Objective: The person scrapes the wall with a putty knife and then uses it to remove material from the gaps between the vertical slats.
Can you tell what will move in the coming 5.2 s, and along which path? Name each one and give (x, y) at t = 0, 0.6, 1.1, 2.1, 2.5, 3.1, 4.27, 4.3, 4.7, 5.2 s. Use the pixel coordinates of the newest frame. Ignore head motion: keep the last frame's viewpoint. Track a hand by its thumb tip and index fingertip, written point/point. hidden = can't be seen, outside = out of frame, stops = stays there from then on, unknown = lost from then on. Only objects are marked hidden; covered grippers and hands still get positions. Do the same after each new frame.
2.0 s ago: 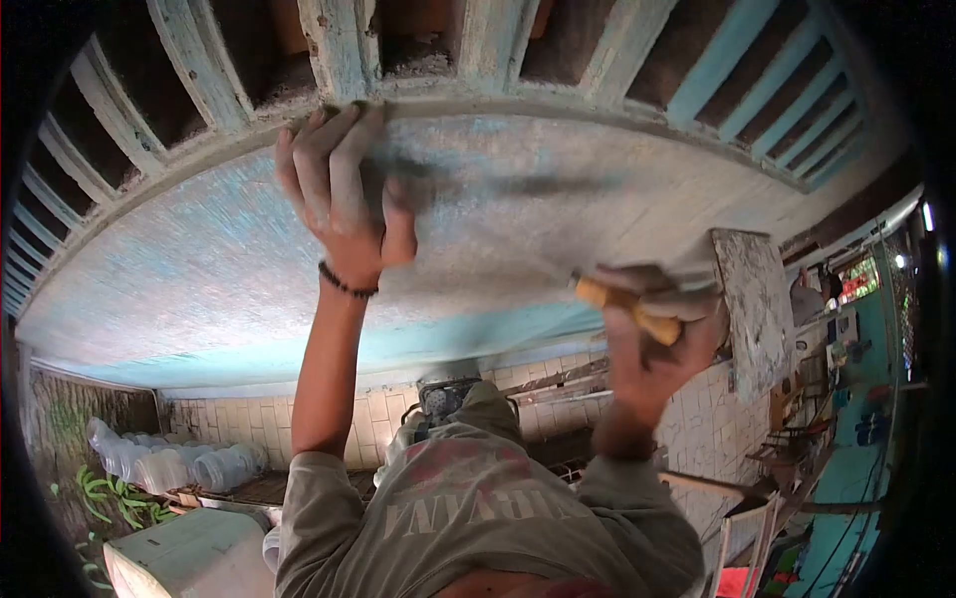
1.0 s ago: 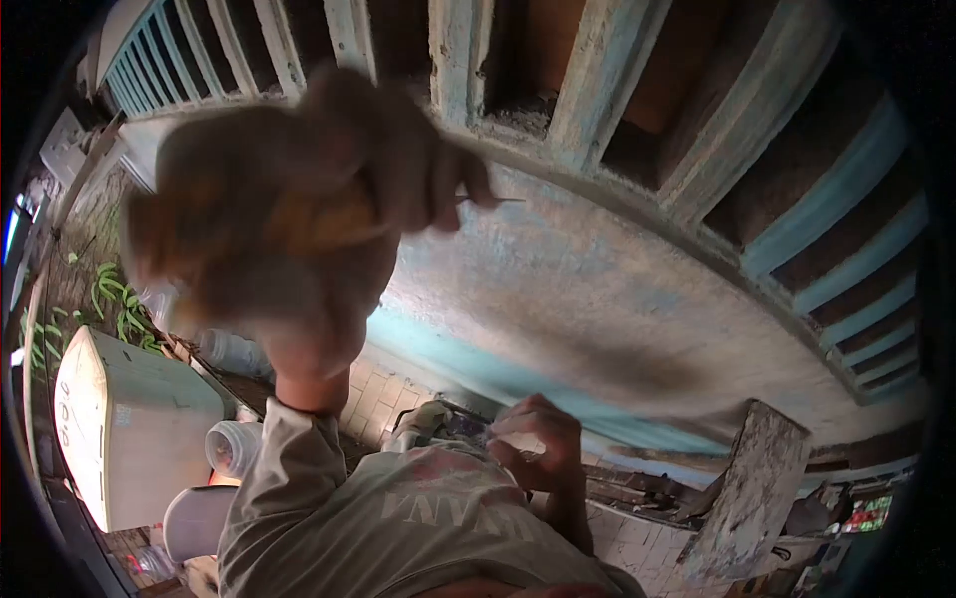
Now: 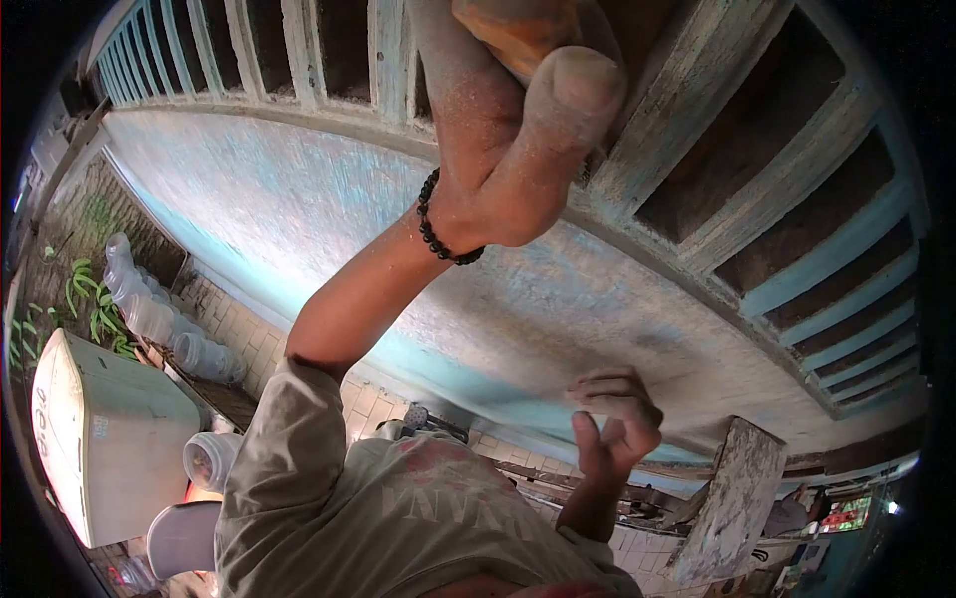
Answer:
putty knife with orange handle: (520, 33) (609, 80) (607, 68) (623, 59) (629, 56) hidden (642, 67) (640, 67) (641, 68) (629, 41)
left hand: (599, 102)/(558, 36) (646, 112)/(626, 84) (648, 96)/(629, 73) (695, 61)/(656, 51) (670, 70)/(636, 65) (676, 60)/(637, 51) (671, 67)/(644, 67) (668, 68)/(640, 67) (678, 66)/(651, 58) (662, 47)/(630, 43)
right hand: (572, 406)/(583, 399) (538, 424)/(545, 421) (549, 426)/(555, 424) (568, 456)/(574, 455) (553, 448)/(560, 447) (513, 440)/(518, 438) (514, 436)/(521, 432) (515, 435)/(522, 431) (523, 427)/(531, 423) (523, 425)/(529, 422)

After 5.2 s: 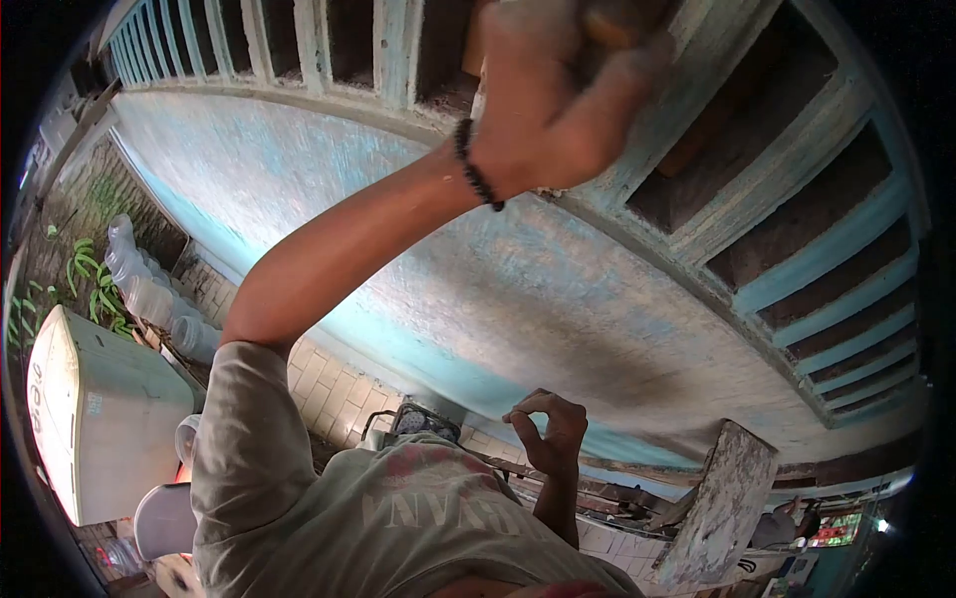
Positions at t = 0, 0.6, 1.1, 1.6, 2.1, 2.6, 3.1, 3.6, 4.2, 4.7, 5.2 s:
putty knife with orange handle: (612, 27) (613, 75) (595, 44) (557, 57) (620, 95) (611, 68) (594, 60) (584, 56) (573, 53) (562, 69) (592, 42)
left hand: (644, 33)/(613, 29) (643, 61)/(607, 64) (635, 47)/(605, 45) (624, 68)/(579, 71) (653, 100)/(599, 118) (685, 46)/(639, 53) (678, 67)/(632, 54) (690, 36)/(644, 23) (631, 25)/(601, 32) (608, 68)/(588, 39) (664, 40)/(614, 36)
right hand: (510, 413)/(517, 411) (507, 413)/(513, 409) (507, 414)/(511, 414) (498, 415)/(504, 413) (493, 422)/(501, 418) (504, 422)/(510, 418) (508, 421)/(513, 417) (510, 426)/(515, 421) (514, 425)/(519, 422) stops

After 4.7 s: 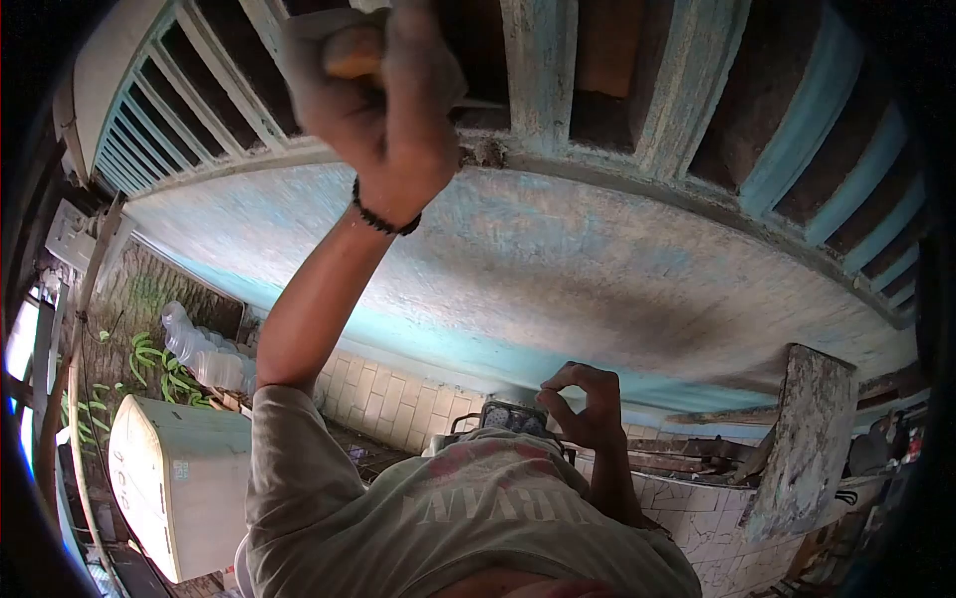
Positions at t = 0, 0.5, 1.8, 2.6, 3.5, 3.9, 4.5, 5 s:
putty knife with orange handle: (361, 63) (346, 34) (460, 25) (434, 35) (395, 38) (337, 68) (389, 13) (310, 106)
left hand: (394, 36)/(376, 23) outside/(372, 12) outside/(476, 8) (471, 6)/(449, 21) outside outside outside (341, 83)/(311, 59)

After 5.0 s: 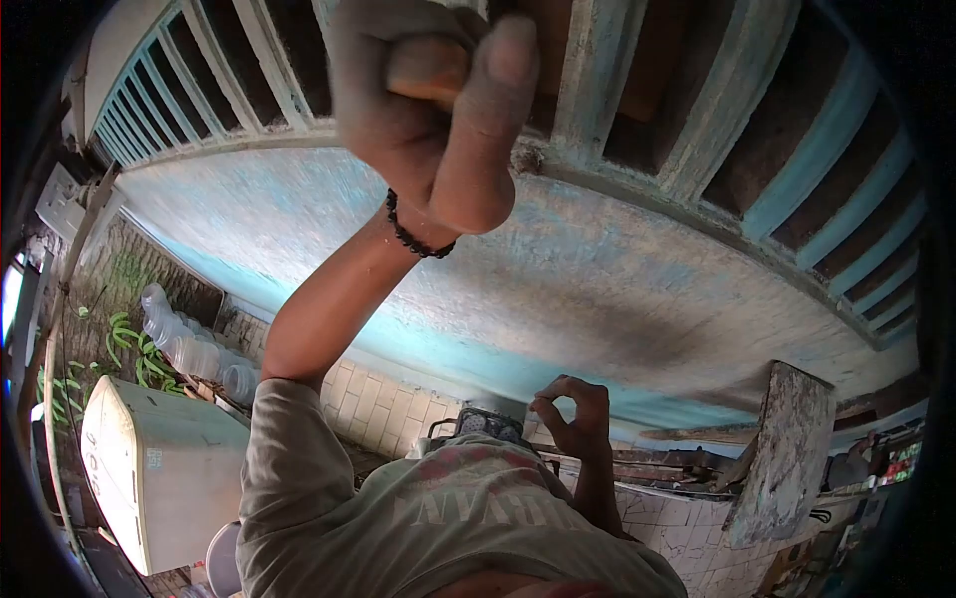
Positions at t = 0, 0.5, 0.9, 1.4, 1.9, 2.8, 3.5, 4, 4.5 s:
putty knife with orange handle: (429, 75) (509, 46) (472, 42) (420, 40) (513, 57) (419, 227) (474, 237) (457, 220) (442, 191)
left hand: (469, 62)/(440, 30) (560, 19)/(532, 27) outside (477, 12)/(446, 17) (556, 45)/(522, 61) (448, 214)/(436, 183) (507, 208)/(487, 191) (519, 179)/(464, 174) (485, 156)/(445, 150)
right hand: (535, 404)/(538, 399) (527, 406)/(530, 400) (533, 404)/(537, 398) (532, 398)/(536, 392) (525, 398)/(529, 392) (528, 395)/(532, 391) (542, 404)/(545, 400) (549, 405)/(551, 400) (554, 402)/(558, 399)

